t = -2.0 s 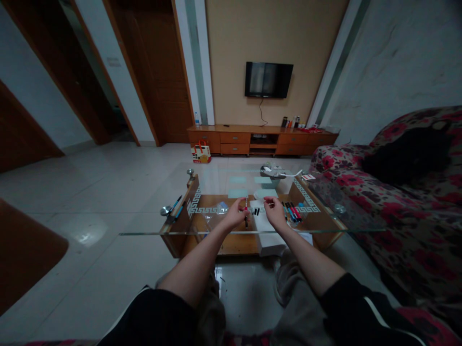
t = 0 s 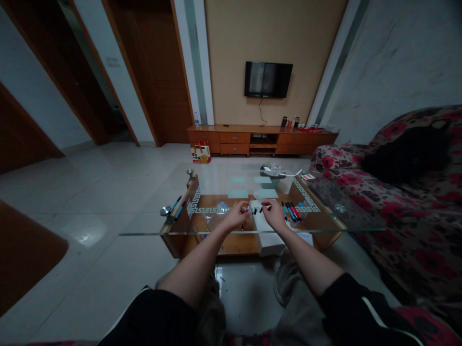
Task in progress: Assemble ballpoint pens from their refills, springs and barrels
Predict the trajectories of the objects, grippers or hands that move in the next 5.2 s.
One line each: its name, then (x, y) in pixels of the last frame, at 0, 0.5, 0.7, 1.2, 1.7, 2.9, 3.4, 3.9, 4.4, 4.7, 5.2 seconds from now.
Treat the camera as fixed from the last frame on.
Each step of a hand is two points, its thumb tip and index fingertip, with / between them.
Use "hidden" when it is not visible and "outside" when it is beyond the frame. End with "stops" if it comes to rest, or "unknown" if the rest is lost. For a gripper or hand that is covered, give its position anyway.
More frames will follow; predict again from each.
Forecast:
black pen grip section: (261, 209) (258, 205) (258, 205) (258, 206) (257, 207) (252, 209) stops
right hand: (265, 206)/(262, 204) (264, 201)/(263, 201) (263, 202)/(263, 201) (263, 202)/(263, 202) (263, 203)/(262, 202) (257, 208)/(256, 204) (256, 209)/(254, 205) stops

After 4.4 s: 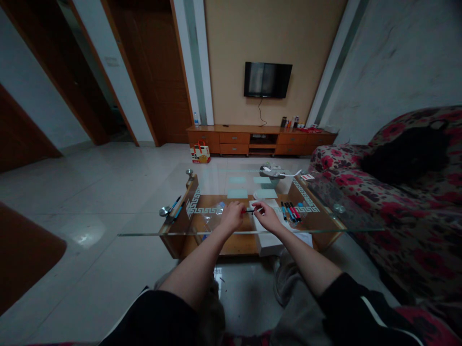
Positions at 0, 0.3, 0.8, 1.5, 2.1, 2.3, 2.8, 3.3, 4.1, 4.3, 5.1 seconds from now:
right hand: (255, 211)/(253, 206) (256, 210)/(253, 206) (255, 212)/(252, 207) (254, 210)/(254, 212) (254, 209)/(254, 216) (253, 211)/(254, 212) (253, 211)/(254, 212) (253, 211)/(254, 214) (253, 208)/(254, 211) (253, 208)/(254, 212) (263, 204)/(259, 206)

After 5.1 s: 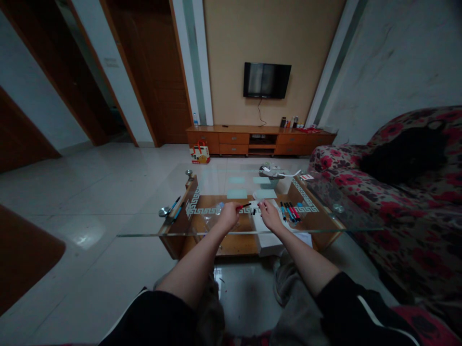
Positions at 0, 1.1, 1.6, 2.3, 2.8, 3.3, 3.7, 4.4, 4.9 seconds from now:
left hand: (238, 210)/(242, 208) (236, 208)/(236, 209) (242, 207)/(242, 207) (243, 210)/(243, 211) (244, 211)/(243, 212) (244, 211)/(242, 212) (244, 212)/(243, 212) (245, 215)/(245, 211) (247, 216)/(246, 213)
right hand: (262, 204)/(258, 206) (259, 213)/(255, 207) (259, 204)/(259, 203) (257, 205)/(257, 203) (256, 206)/(255, 204) (256, 205)/(255, 205) (254, 208)/(253, 206) (251, 212)/(250, 208) (250, 213)/(249, 209)

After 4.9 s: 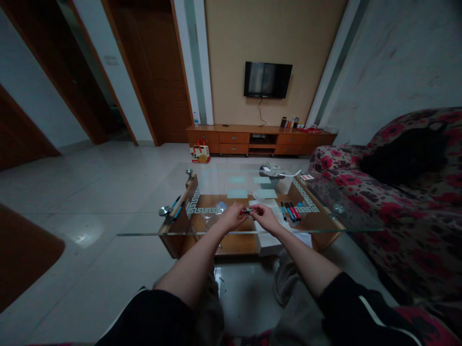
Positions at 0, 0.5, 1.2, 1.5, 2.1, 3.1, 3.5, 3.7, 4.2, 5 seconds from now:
right hand: (250, 213)/(249, 209) (250, 214)/(249, 209) (253, 210)/(255, 202) (254, 209)/(256, 202) (253, 210)/(255, 203) (255, 218)/(251, 214) (253, 221)/(249, 213) (252, 222)/(249, 214) (254, 219)/(251, 212) (253, 211)/(252, 210)

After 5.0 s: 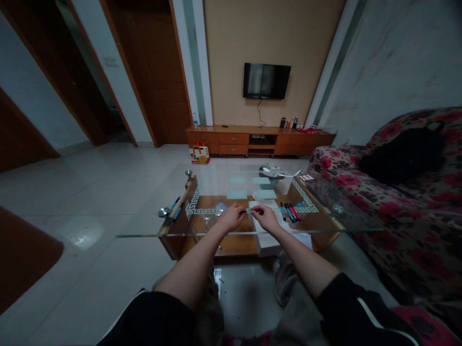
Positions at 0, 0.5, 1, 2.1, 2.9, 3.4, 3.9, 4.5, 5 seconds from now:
right hand: (252, 212)/(251, 211) (253, 212)/(250, 211) (251, 212)/(250, 212) (250, 212)/(250, 218) (250, 210)/(250, 222) (251, 211)/(250, 216) stops

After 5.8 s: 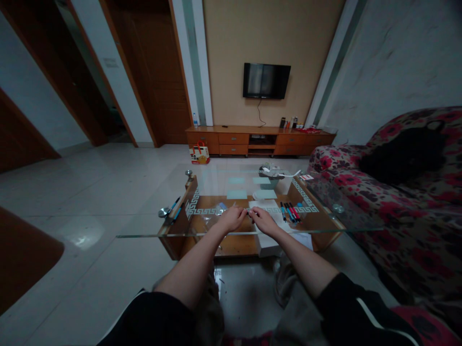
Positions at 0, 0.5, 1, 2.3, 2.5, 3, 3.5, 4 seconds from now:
red pen barrel: (247, 213) (247, 213) (245, 213) (242, 208) (243, 207) (253, 207) (305, 207) (301, 209)
black pen grip section: hidden hidden (252, 213) (249, 207) (249, 202) (258, 199) (302, 202) (299, 205)
small black pen tip: hidden hidden (256, 212) (254, 206) (253, 199) (262, 195) hidden hidden
left hand: (248, 211)/(244, 216) (248, 211)/(245, 216) (244, 215)/(243, 218) (237, 212)/(242, 209) (242, 212)/(245, 211) (253, 220)/(255, 203) (213, 205)/(209, 198) (183, 216)/(179, 210)
right hand: (250, 211)/(251, 218) (251, 209)/(250, 217) (257, 207)/(255, 215) (247, 217)/(249, 213) (246, 214)/(248, 212) (254, 207)/(255, 208) (305, 211)/(304, 210) (300, 211)/(297, 212)

